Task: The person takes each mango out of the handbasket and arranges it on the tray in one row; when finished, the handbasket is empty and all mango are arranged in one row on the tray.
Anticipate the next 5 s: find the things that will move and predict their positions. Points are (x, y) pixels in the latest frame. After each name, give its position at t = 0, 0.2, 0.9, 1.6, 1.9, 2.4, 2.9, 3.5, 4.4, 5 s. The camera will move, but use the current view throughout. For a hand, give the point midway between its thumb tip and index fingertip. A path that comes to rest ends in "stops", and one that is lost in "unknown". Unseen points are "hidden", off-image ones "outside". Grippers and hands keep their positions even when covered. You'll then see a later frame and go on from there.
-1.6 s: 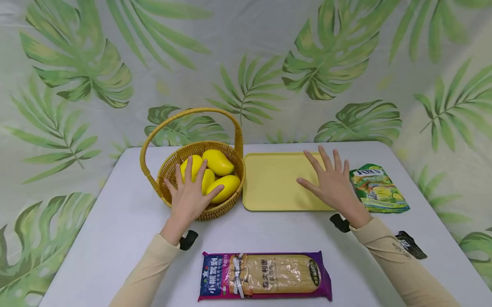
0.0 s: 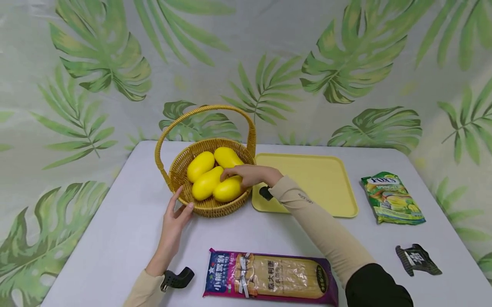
yellow mango: (229, 188) (227, 189) (230, 172) (261, 177) (270, 178) (276, 182) (269, 181) stops
right hand: (235, 184) (233, 185) (237, 163) (269, 162) (278, 164) (277, 168) (269, 166) (272, 166) (253, 154) (215, 170)

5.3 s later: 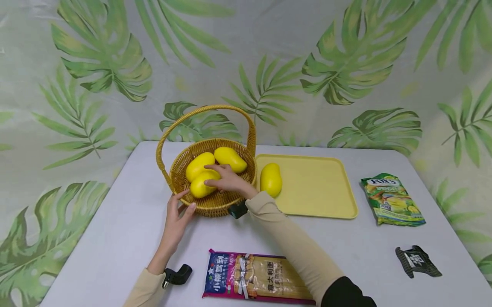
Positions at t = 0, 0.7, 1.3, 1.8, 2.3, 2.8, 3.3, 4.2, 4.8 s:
yellow mango: (205, 183) (204, 189) (208, 189) (222, 178) (239, 170) (261, 170) (283, 171) (302, 175) (298, 183)
right hand: (209, 174) (209, 182) (213, 181) (228, 173) (247, 164) (270, 161) (293, 163) (310, 167) (301, 172)

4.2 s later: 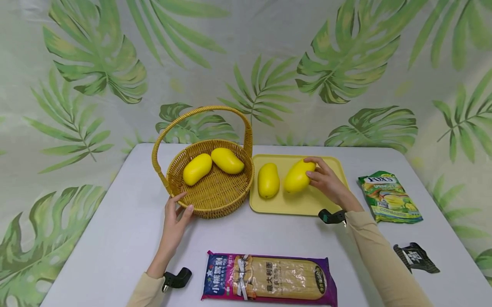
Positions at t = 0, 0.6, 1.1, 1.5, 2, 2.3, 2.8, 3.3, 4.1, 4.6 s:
yellow mango: (299, 175) (296, 182) (293, 181) (291, 182) (293, 182) (291, 182) stops
right hand: (307, 166) (298, 171) (298, 170) (298, 171) (302, 169) (299, 173) (299, 172) (278, 159) (211, 152) (202, 162)

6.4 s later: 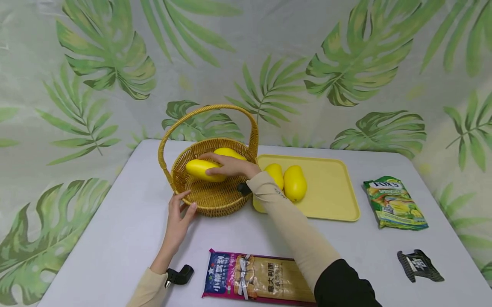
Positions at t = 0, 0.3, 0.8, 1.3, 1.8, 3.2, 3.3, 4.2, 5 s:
yellow mango: (205, 171) (214, 165) (227, 163) (260, 162) (300, 166) (317, 185) stops
right hand: (206, 165) (211, 159) (229, 152) (263, 154) (307, 156) (326, 177) (325, 177) (310, 167) (234, 153)

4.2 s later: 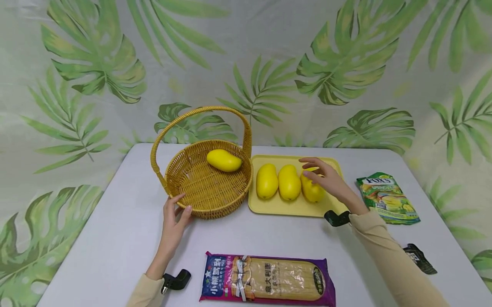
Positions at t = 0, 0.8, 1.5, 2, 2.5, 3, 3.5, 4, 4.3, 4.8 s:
yellow mango: (224, 160) (222, 160) (221, 162) (216, 166) (211, 171) (206, 175) (203, 169) (212, 168) (224, 167) (258, 164)
right hand: (303, 166) (228, 154) (221, 160) (218, 164) (216, 167) (212, 173) (207, 165) (213, 159) (225, 156) (262, 153)

